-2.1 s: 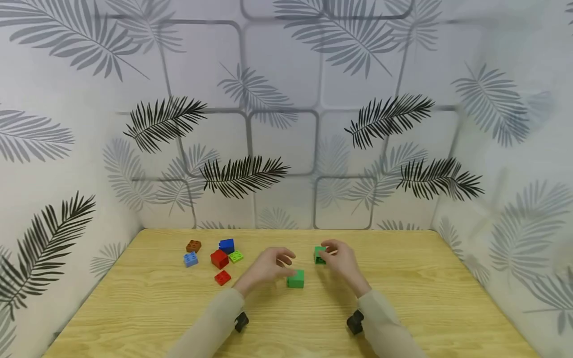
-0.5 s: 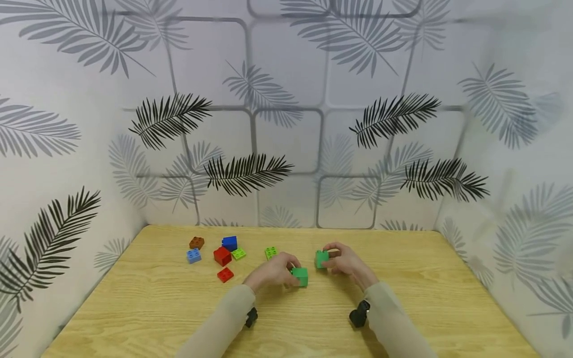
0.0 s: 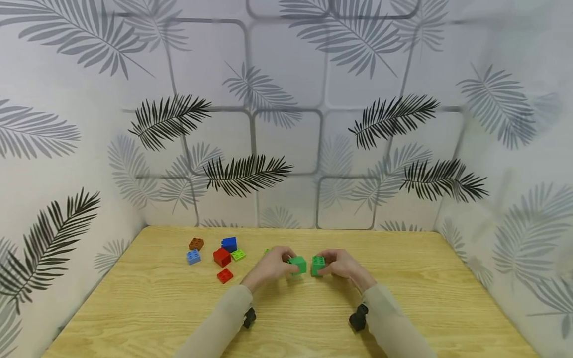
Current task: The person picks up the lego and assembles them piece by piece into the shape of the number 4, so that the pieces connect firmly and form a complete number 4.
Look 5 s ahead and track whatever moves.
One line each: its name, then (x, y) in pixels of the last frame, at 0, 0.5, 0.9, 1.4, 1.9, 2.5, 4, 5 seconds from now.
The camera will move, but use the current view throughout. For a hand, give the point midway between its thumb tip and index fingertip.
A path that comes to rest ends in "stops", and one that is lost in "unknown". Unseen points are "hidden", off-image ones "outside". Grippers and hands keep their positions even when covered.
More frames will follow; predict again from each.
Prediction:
green lego brick: (318, 266) (312, 270) (310, 272) (307, 274) stops
left hand: (300, 258) (301, 251) (301, 248) (307, 249) (309, 254) (309, 255) (308, 256) (278, 262)
right hand: (316, 258) (311, 263) (310, 265) (308, 266) (308, 266) (306, 266) (307, 253) (305, 251)

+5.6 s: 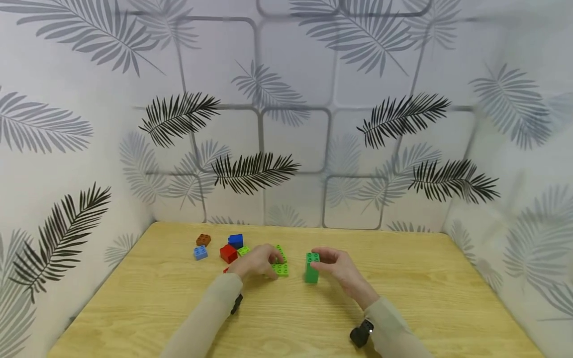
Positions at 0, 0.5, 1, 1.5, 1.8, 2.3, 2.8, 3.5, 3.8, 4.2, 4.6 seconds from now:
long lime green lego plate: (278, 270) (280, 263) (289, 253) (299, 251) (301, 251) (304, 253) stops
left hand: (283, 264) (285, 258) (295, 247) (304, 244) (306, 244) (311, 246) (314, 248) (314, 248) (312, 248) (298, 243) (289, 239)

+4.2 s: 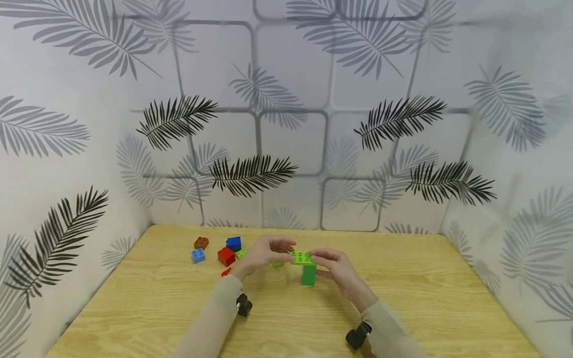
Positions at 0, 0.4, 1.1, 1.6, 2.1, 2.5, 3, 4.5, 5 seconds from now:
long lime green lego plate: (278, 264) (278, 264) (277, 259) (279, 264) (278, 268) (276, 257) (279, 250) (291, 253) (289, 251)
left hand: (296, 245) (287, 242) (282, 255) (281, 262) (278, 263) (282, 251) (289, 244) (304, 247) (302, 245)

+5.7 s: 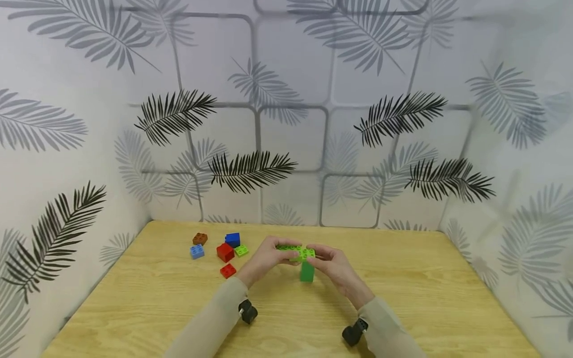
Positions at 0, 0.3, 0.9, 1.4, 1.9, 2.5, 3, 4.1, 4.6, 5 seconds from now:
small flat red lego plate: (227, 271) (227, 271) (227, 271) (227, 271) (227, 271) (229, 270) (231, 271) (269, 253) (279, 256) (281, 256)
left hand: (301, 242) (300, 243) (278, 235) (257, 239) (242, 258) (240, 266) (242, 265) (277, 247) (287, 247) (291, 247)

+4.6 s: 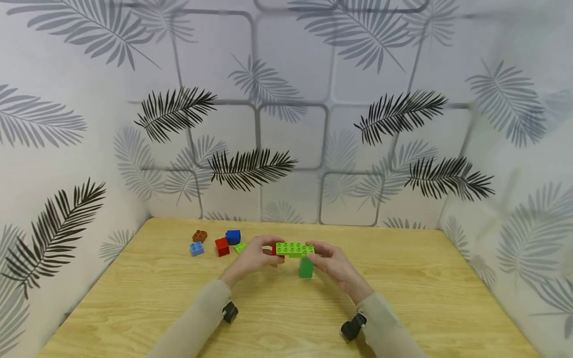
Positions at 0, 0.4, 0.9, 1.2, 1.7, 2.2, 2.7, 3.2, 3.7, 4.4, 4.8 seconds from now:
small lime green lego plate: (240, 248) (240, 248) (240, 248) (240, 248) (240, 248) (240, 248) (240, 248) (243, 247) (243, 253) (252, 252) (264, 243)
left hand: (287, 244) (290, 245) (287, 237) (288, 237) (287, 238) (272, 236) (251, 236) (249, 240) (250, 248) (260, 246) (271, 237)

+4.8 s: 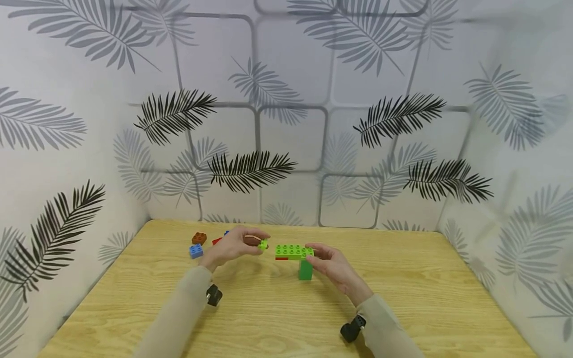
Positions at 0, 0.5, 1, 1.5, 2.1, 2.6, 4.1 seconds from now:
small lime green lego plate: (263, 245) (278, 236) (293, 238) (303, 243) (307, 248) stops
left hand: (270, 239) (282, 230) (298, 234) (303, 236) (308, 244) (309, 246) (284, 237)

